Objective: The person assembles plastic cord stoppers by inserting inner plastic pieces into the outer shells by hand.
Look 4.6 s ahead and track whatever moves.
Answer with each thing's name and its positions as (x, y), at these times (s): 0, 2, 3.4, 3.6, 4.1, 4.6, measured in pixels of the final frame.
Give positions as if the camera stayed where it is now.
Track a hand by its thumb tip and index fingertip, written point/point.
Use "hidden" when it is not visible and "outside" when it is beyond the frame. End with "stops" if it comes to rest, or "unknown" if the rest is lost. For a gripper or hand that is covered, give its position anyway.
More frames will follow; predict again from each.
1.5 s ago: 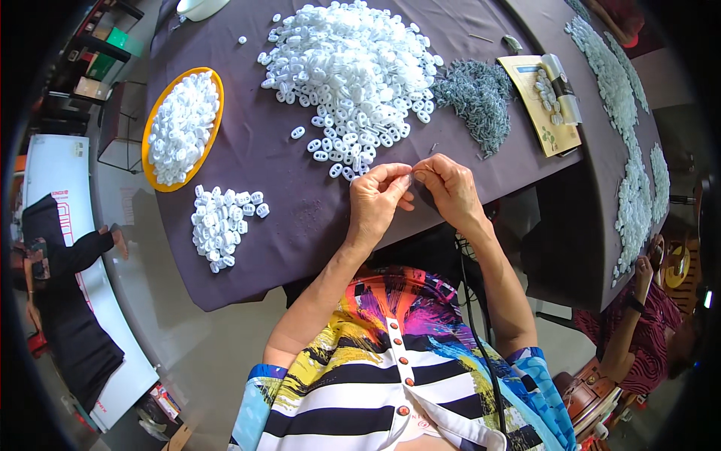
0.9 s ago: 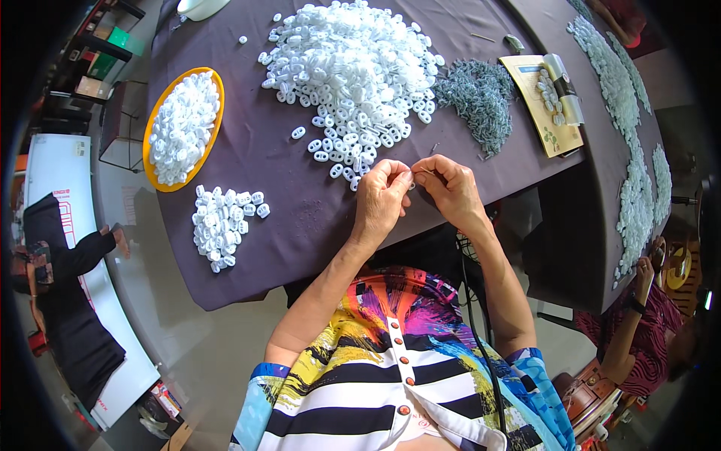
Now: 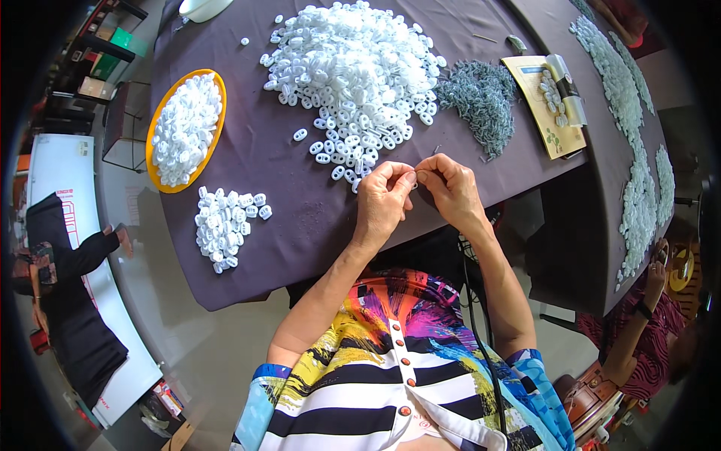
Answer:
right hand: (423, 173)/(424, 171) (424, 172)/(424, 171) (424, 171)/(425, 169) (438, 159)/(438, 154) (420, 172)/(417, 166) (423, 175)/(424, 176)

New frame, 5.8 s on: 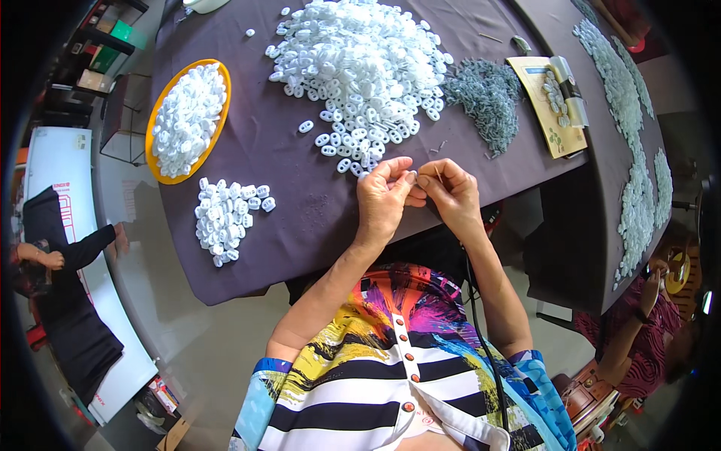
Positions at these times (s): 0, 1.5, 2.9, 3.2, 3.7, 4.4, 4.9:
small white inner stopper piece: (412, 175) (361, 188) (382, 183) stops
white oval stopper shell: hidden (380, 183) (399, 176) (405, 171) (397, 173) stops
left hand: (412, 171)/(413, 163) (353, 185)/(355, 183) (375, 181)/(376, 177) (380, 180)/(382, 175) stops
right hand: (423, 177)/(423, 177) (387, 189)/(388, 183) (403, 176)/(394, 170) (405, 173)/(395, 162) (399, 176)/(397, 166) stops

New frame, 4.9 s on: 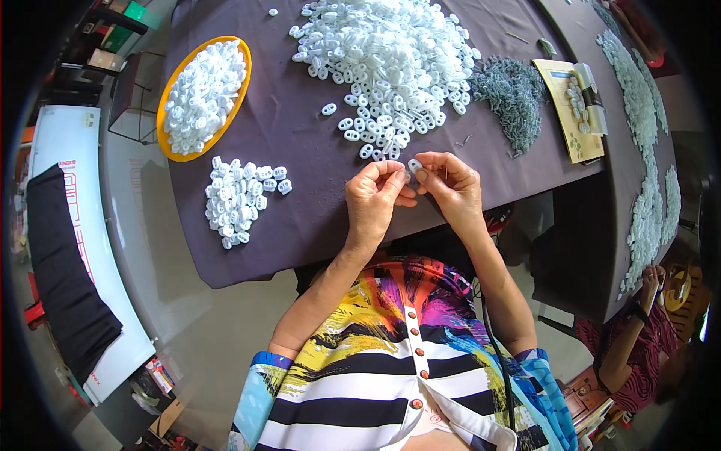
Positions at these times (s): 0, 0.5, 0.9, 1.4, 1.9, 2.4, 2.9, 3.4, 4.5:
right hand: (420, 171)/(417, 161) (417, 173)/(414, 162) (416, 173)/(414, 163) (418, 169)/(415, 157) (417, 169)/(412, 159) (418, 171)/(412, 159) (420, 173)/(415, 161) (413, 181)/(410, 162) (417, 188)/(412, 166)

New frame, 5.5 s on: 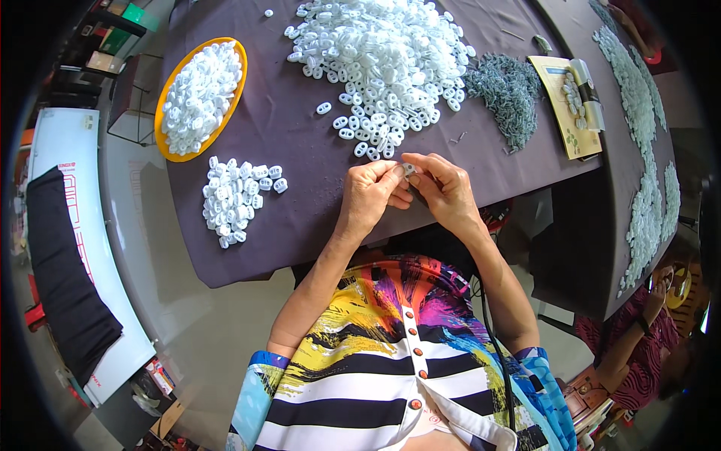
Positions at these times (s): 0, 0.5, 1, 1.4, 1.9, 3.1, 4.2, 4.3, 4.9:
right hand: (419, 176)/(407, 158) (415, 175)/(409, 156) (415, 174)/(411, 156) (414, 176)/(411, 157) (414, 175)/(411, 160) (409, 187)/(405, 169) stops

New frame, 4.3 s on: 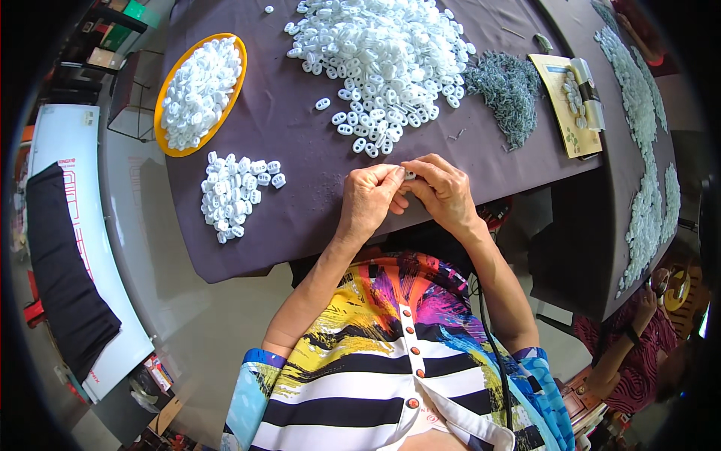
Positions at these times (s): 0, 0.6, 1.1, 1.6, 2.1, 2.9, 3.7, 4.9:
white oval stopper shell: (409, 174) (406, 173) (405, 171) (407, 170) (394, 165) (340, 167) hidden hidden
left hand: (402, 169)/(410, 176) (398, 167)/(407, 177) (396, 162)/(405, 173) (397, 165)/(406, 171) (385, 163)/(393, 164) (333, 163)/(339, 166) (281, 194)/(284, 200) (356, 193)/(356, 197)
right hand: (411, 182)/(409, 166) (408, 182)/(408, 165) (410, 182)/(406, 161) (411, 180)/(409, 162) (412, 180)/(409, 161) (415, 176)/(413, 165) (417, 172)/(413, 163) (456, 142)/(458, 140)

